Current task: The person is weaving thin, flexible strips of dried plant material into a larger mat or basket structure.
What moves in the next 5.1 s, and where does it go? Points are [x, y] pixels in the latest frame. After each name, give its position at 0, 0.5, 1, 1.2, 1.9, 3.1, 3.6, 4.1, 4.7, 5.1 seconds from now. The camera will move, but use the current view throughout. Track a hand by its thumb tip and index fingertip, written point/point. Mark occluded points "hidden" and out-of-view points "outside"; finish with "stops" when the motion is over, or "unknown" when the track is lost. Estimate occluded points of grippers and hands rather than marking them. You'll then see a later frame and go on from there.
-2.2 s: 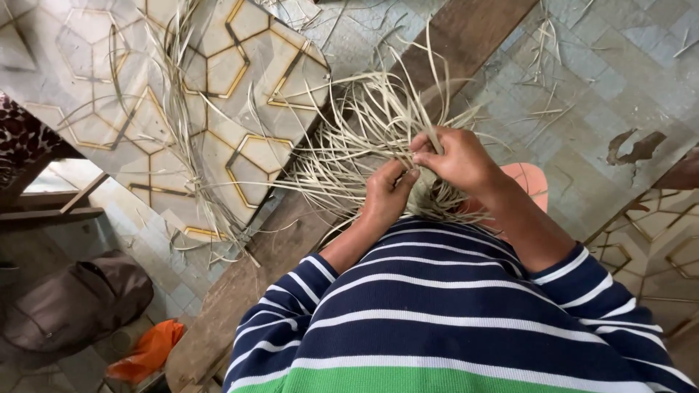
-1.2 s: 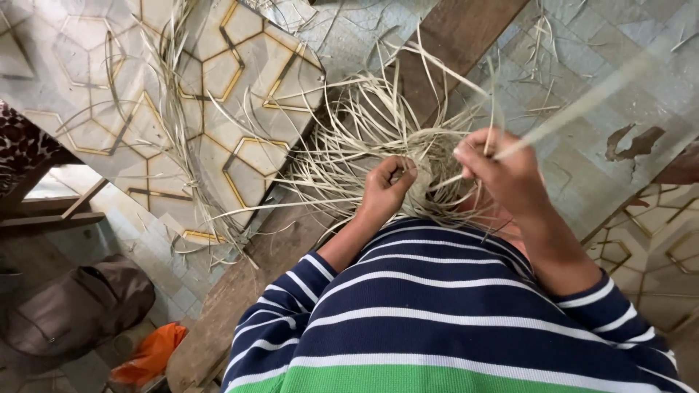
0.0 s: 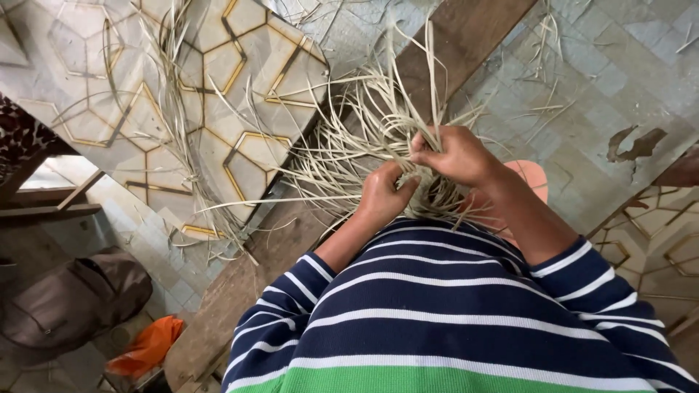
partly woven straw piece with loose ends: [419, 183] [418, 184] [419, 176] [422, 176] [415, 173] [419, 176] [416, 165] [412, 167] [416, 170] [402, 162]
left hand: [420, 183]/[409, 182] [418, 172]/[413, 171] [415, 160]/[399, 176] [420, 159]/[409, 166] [418, 159]/[417, 155] [427, 158]/[418, 148] [408, 149]/[409, 148] [222, 75]/[236, 79] [388, 141]/[396, 132] [464, 190]/[480, 187]
right hand: [412, 163]/[412, 156] [423, 145]/[427, 137] [556, 140]/[575, 124] [433, 213]/[426, 203] [432, 197]/[435, 190] [432, 156]/[435, 149] [428, 183]/[433, 185] [435, 200]/[444, 204] [429, 153]/[425, 149] [418, 157]/[422, 160]

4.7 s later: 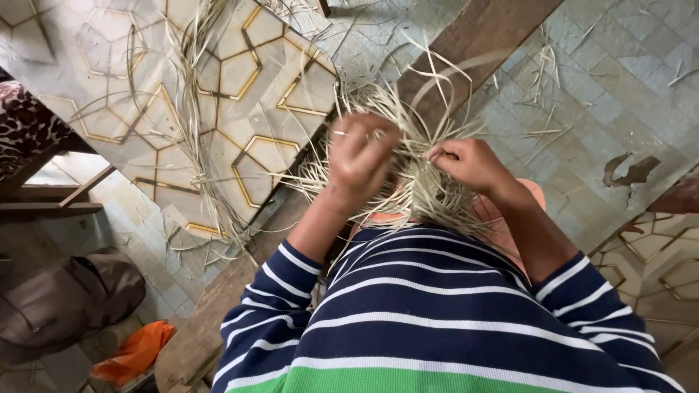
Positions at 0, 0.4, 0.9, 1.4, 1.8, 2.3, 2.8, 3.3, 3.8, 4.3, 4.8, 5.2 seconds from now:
partly woven straw piece with loose ends: [421, 178] [407, 170] [422, 183] [420, 183] [419, 188] stops
left hand: [396, 148]/[403, 140] [467, 197]/[481, 195] [428, 157]/[424, 151] [352, 81]/[356, 66] [346, 105]/[359, 79] [411, 149]/[423, 140] [247, 50]/[240, 6] [418, 176]/[396, 171] [393, 156]/[392, 151] [415, 157]/[411, 155] [240, 54]/[225, 45] [411, 161]/[410, 160]
right hand: [433, 163]/[430, 159] [422, 167]/[425, 170] [430, 157]/[428, 154] [423, 163]/[422, 165] [429, 165]/[427, 165] [434, 167]/[433, 165] [427, 159]/[428, 152] [427, 165]/[434, 155] [420, 172]/[417, 162] [419, 161]/[418, 154] [422, 167]/[418, 169] [424, 156]/[424, 157]

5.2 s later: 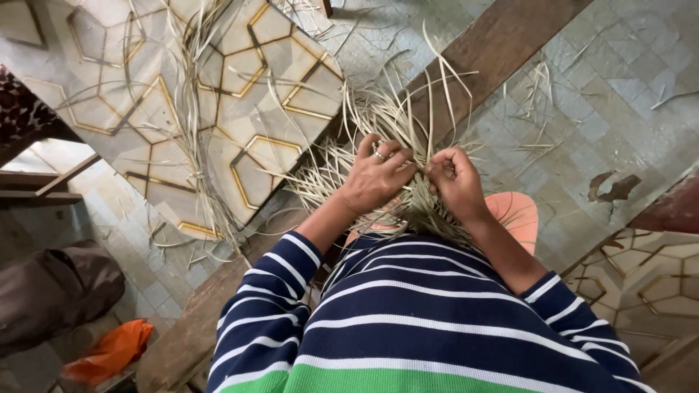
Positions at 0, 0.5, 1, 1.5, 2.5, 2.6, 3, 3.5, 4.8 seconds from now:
partly woven straw piece with loose ends: [419, 196] [416, 194] [416, 188] [420, 197] [404, 180] [403, 177] [398, 172] [365, 149] [368, 167]
left hand: [417, 167]/[416, 167] [358, 102]/[361, 112] [408, 140]/[418, 129] [377, 180]/[382, 173] [326, 87]/[304, 99] [319, 109]/[296, 112] [404, 167]/[380, 167] [341, 144]/[341, 151] [349, 155]/[345, 166]
right hand: [429, 163]/[429, 164] [415, 176]/[418, 172] [416, 201]/[420, 197] [430, 211]/[446, 199] [417, 224]/[419, 219] [405, 218]/[413, 212] [408, 206]/[406, 195] [500, 203]/[495, 189] [449, 236]/[441, 222]

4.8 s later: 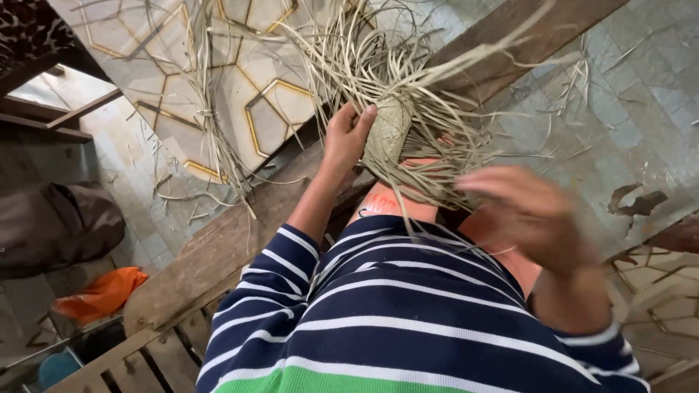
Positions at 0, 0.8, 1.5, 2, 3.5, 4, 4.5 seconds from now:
partly woven straw piece with loose ends: [390, 129] [406, 122] [420, 119] stops
tied bundle of dried strips: [203, 74] [203, 74] [202, 105] [219, 85] [258, 109] [242, 106] [240, 89]
single long dried strip: hidden hidden hidden hidden [453, 138] [492, 165] [536, 196]
left hand: [373, 108]/[367, 121] [410, 136]/[398, 121] [183, 120]/[189, 123] [211, 84]/[215, 87] [267, 119]/[266, 128] [257, 122]/[242, 124] [433, 218]/[470, 195]
right hand: [474, 195]/[468, 179] [454, 192]/[446, 147] [589, 203]/[575, 152] unknown

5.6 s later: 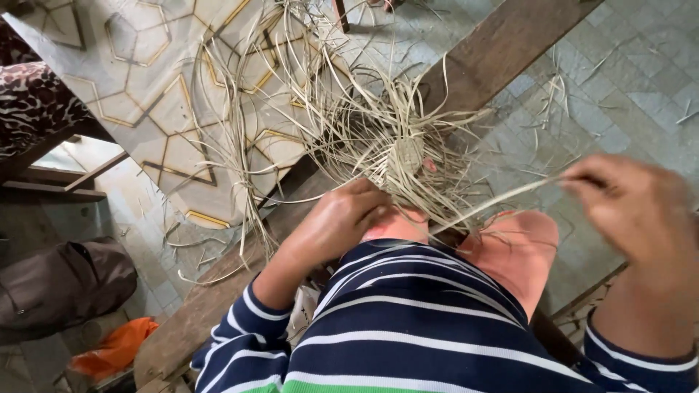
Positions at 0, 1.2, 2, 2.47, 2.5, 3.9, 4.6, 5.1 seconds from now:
single long dried strip: [497, 200] [477, 172] [439, 178] [534, 189] [534, 191] [330, 168] [433, 207] [407, 186]
left hand: [392, 210]/[396, 202] [387, 183]/[393, 189] [344, 165]/[348, 179] [164, 94]/[171, 90] [172, 93]/[169, 85] [430, 207]/[425, 193] [324, 151]/[344, 138] [187, 119]/[195, 111]
right hand: [566, 182]/[561, 180] [547, 153]/[544, 146] [511, 199]/[500, 193] [610, 162]/[602, 167] [601, 165]/[594, 168] [576, 190]/[558, 183] [514, 239]/[503, 240] [621, 252]/[606, 256]

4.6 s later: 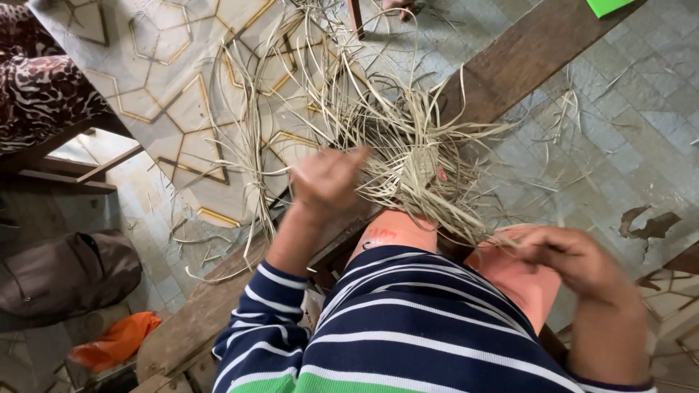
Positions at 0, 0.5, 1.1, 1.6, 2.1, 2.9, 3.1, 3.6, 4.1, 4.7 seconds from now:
single long dried strip: [448, 218] [422, 197] [580, 236] [578, 189] [421, 210] [414, 216] [447, 176] [423, 138] [611, 147] [534, 199]
left hand: [342, 157]/[363, 145] [209, 120]/[217, 112] [461, 227]/[489, 218] [358, 157]/[368, 150] [353, 70]/[376, 74] [329, 37]/[337, 51] [398, 105]/[410, 72] [447, 204]/[452, 189] [408, 198]/[399, 218] [363, 165]/[367, 154]
right hand: [527, 255]/[515, 255] [636, 274]/[620, 277] [499, 241]/[498, 229] [589, 210]/[577, 208] [457, 299]/[464, 296] [577, 316]/[591, 322] [517, 214]/[514, 202] [456, 198]/[467, 196] [671, 192]/[671, 166] [549, 215]/[537, 204]

